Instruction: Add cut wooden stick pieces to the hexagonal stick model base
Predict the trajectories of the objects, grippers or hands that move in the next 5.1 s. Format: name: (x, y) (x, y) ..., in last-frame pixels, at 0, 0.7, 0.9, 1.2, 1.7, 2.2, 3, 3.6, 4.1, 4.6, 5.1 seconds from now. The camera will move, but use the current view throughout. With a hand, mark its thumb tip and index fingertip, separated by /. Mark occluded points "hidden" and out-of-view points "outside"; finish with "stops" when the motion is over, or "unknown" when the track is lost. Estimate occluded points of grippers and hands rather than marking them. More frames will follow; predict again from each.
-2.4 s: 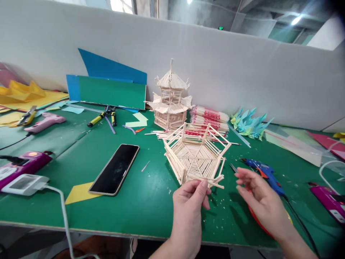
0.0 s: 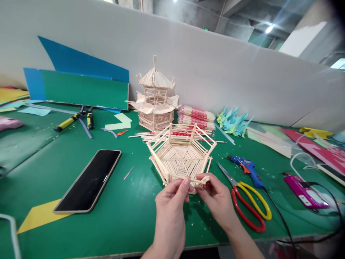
short cut wooden stick: (191, 181) (190, 179) (190, 178) (190, 178) (191, 178) (191, 177) (191, 177) (189, 177) (188, 177) (188, 177) (190, 174)
left hand: (191, 179)/(192, 185) (190, 178)/(189, 180) (190, 178)/(190, 181) (190, 177)/(190, 180) (191, 177)/(191, 181) (191, 176)/(191, 182) (192, 177)/(191, 183) (192, 191)/(190, 191) unknown
right hand: (197, 187)/(196, 180) (200, 184)/(198, 185) (200, 184)/(198, 186) (200, 184)/(198, 182) (199, 185)/(201, 186) (199, 181)/(200, 186) (198, 182)/(198, 184) (198, 182)/(198, 178) (214, 178)/(211, 166) (229, 176)/(226, 193) (208, 180)/(204, 176)

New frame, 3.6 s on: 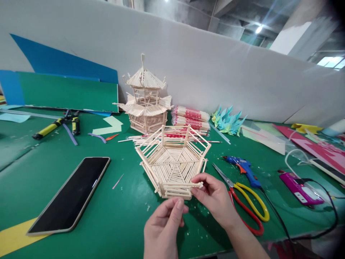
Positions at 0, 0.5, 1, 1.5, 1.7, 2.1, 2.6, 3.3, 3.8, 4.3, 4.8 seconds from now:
short cut wooden stick: (182, 184) (180, 185) (180, 185) (183, 181) (183, 180) (183, 180) (183, 180) (182, 186) (182, 186) (181, 186) (172, 189)
right hand: (192, 189)/(193, 184) (209, 184)/(205, 171) (225, 181)/(222, 200) (203, 187)/(198, 182) (203, 187)/(197, 183) (202, 184)/(197, 186) (203, 184)/(198, 186) (215, 181)/(208, 174) (212, 186)/(210, 181) (205, 185)/(199, 182) (178, 194)/(174, 187)

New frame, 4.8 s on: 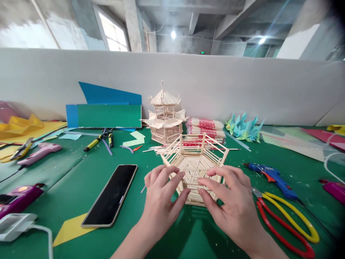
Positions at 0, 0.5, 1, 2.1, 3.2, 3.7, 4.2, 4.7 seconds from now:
short cut wooden stick: (197, 186) (190, 185) (190, 184) (205, 184) (205, 182) (205, 186) stops
left hand: (185, 186)/(187, 175) (183, 185)/(187, 179) (182, 183)/(187, 178) (182, 182)/(188, 180) (214, 188)/(221, 183) (200, 183)/(205, 174) (179, 188)/(181, 175) (180, 183)/(186, 176)
right hand: (204, 190)/(199, 183) (196, 184)/(192, 184) (196, 183)/(193, 183) (230, 188)/(226, 178) (226, 189)/(217, 179) (233, 189)/(235, 169) (237, 182)/(230, 176) (224, 188)/(217, 181)

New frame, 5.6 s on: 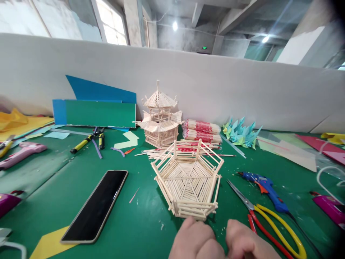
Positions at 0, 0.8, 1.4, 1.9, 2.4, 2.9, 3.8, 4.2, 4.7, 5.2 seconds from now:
hexagonal wooden stick base: (189, 180) (189, 180) (189, 180) (189, 180) (189, 180) (189, 180) (192, 191) (191, 187) stops

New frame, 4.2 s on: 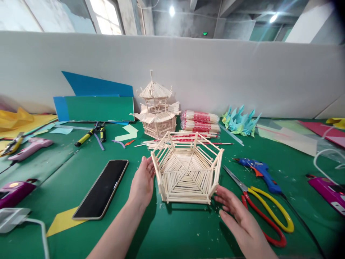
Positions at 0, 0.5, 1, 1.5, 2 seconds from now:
left hand: (145, 158)/(155, 158) (145, 150)/(148, 152) (145, 155)/(146, 153) (146, 157)/(149, 157) (146, 156)/(148, 155)
right hand: (222, 207)/(218, 189) (234, 157)/(238, 148) (231, 166)/(230, 160) (229, 168)/(227, 169) (232, 168)/(232, 171)

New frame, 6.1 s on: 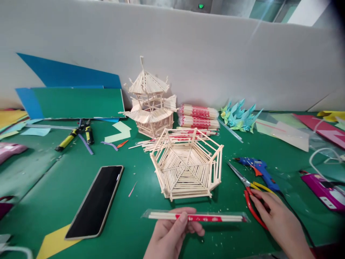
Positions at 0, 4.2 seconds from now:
pair of wooden chopsticks: (195, 217) (211, 232)
red and yellow scissors: (253, 191) (259, 200)
left hand: (188, 211)/(197, 211) (198, 233)/(209, 230)
right hand: (253, 200)/(251, 193) (262, 233)/(244, 218)

